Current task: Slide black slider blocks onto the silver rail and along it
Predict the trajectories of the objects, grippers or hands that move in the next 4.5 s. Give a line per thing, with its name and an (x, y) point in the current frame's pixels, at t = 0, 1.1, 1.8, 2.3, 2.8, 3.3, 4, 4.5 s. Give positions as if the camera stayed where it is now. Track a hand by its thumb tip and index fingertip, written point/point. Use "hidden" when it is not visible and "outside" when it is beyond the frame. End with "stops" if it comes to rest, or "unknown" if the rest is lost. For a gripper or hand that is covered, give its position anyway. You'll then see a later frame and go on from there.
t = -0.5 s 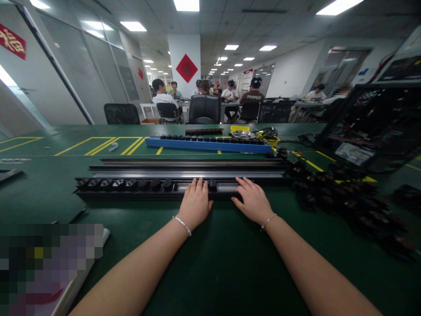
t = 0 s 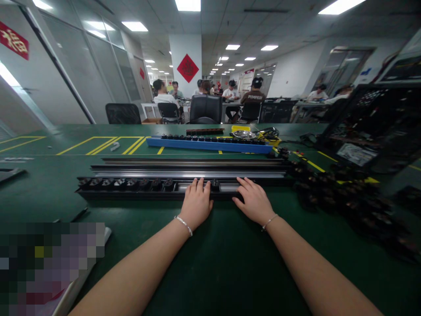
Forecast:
black slider block: (215, 185) (221, 185) (223, 184) (228, 186) (231, 186) (233, 186) (237, 186) (239, 185)
right hand: (234, 198)/(236, 193) (227, 189)/(230, 183) (221, 188)/(226, 181) (224, 188)/(226, 181) (227, 187)/(230, 181) (229, 187)/(232, 181) (235, 187)/(236, 184) (236, 185)/(238, 185)

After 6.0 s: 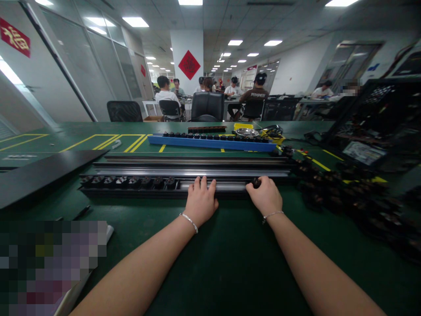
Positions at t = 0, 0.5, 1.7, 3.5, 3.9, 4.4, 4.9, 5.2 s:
left hand: (215, 199)/(215, 181) (216, 199)/(215, 180) (216, 198)/(215, 180) (218, 199)/(216, 179) (218, 191)/(213, 181) (181, 186)/(177, 178) (171, 185)/(173, 179) (176, 185)/(178, 179)
right hand: (251, 183)/(256, 183) (253, 183)/(257, 183) (257, 183)/(262, 182) (310, 186)/(314, 191) (240, 187)/(237, 178) stops

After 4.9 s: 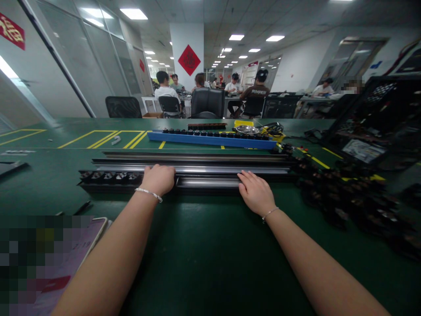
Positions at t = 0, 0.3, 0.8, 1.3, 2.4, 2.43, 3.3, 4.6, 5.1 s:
black slider block: (177, 180) (179, 181) (185, 180) (189, 180) (196, 179) (196, 179) (203, 179) (210, 179) (216, 180)
left hand: (172, 181)/(174, 176) (177, 181)/(178, 176) (182, 181)/(183, 175) (186, 181)/(187, 175) (195, 182)/(195, 175) (195, 182)/(196, 175) (202, 182)/(202, 171) (205, 183)/(204, 181) (209, 185)/(209, 180)

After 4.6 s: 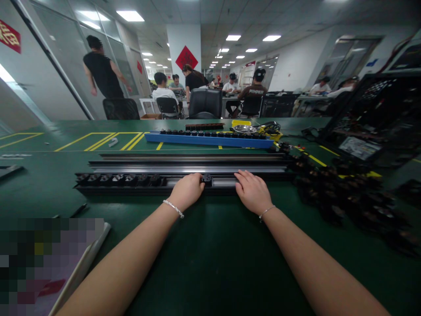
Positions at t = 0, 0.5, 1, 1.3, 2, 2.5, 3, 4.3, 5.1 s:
black slider block: (207, 179) (213, 180) (217, 180) (219, 180) (224, 179) (228, 180) (228, 180) (233, 180) (237, 179)
left hand: (202, 183)/(201, 181) (206, 185)/(206, 180) (212, 186)/(211, 184) (213, 187)/(214, 184) (216, 190)/(219, 183) (216, 193)/(221, 184) stops

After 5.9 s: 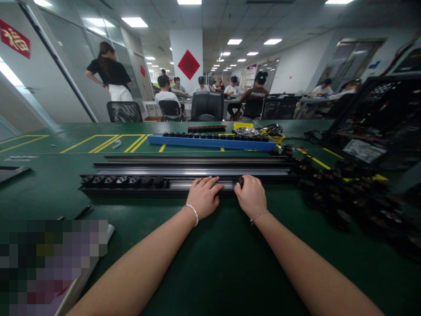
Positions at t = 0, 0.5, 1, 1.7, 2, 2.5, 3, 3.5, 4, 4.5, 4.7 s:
black slider block: (241, 182) (246, 181) (249, 182) (264, 181) (271, 181) hidden hidden hidden hidden hidden hidden
left hand: (217, 196)/(224, 186) (217, 196)/(224, 187) (217, 196)/(224, 187) (217, 196)/(224, 186) (217, 196)/(224, 187) (217, 196)/(223, 187) (217, 196)/(223, 187) (218, 188)/(217, 176) (179, 175)/(172, 168) (165, 181)/(161, 174) (164, 179)/(162, 173)
right hand: (238, 183)/(240, 180) (244, 183)/(245, 180) (246, 183)/(247, 180) (260, 182)/(261, 180) (268, 182)/(269, 181) (304, 203)/(311, 209) (327, 214)/(335, 213) (242, 187)/(240, 177) stops

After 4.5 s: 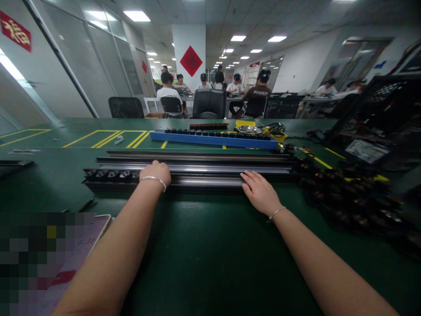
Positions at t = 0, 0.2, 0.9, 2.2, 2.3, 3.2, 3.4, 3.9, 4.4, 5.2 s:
black slider block: hidden hidden hidden (178, 177) (178, 178) (182, 177) (185, 178) (190, 178) (192, 177) (198, 178)
left hand: (168, 177)/(163, 169) (167, 174)/(164, 169) (174, 178)/(172, 173) (174, 183)/(170, 184) (174, 183)/(171, 184) (187, 180)/(176, 184) (189, 180)/(179, 184) (192, 180)/(184, 184) (193, 181)/(187, 184) (196, 183)/(194, 181)

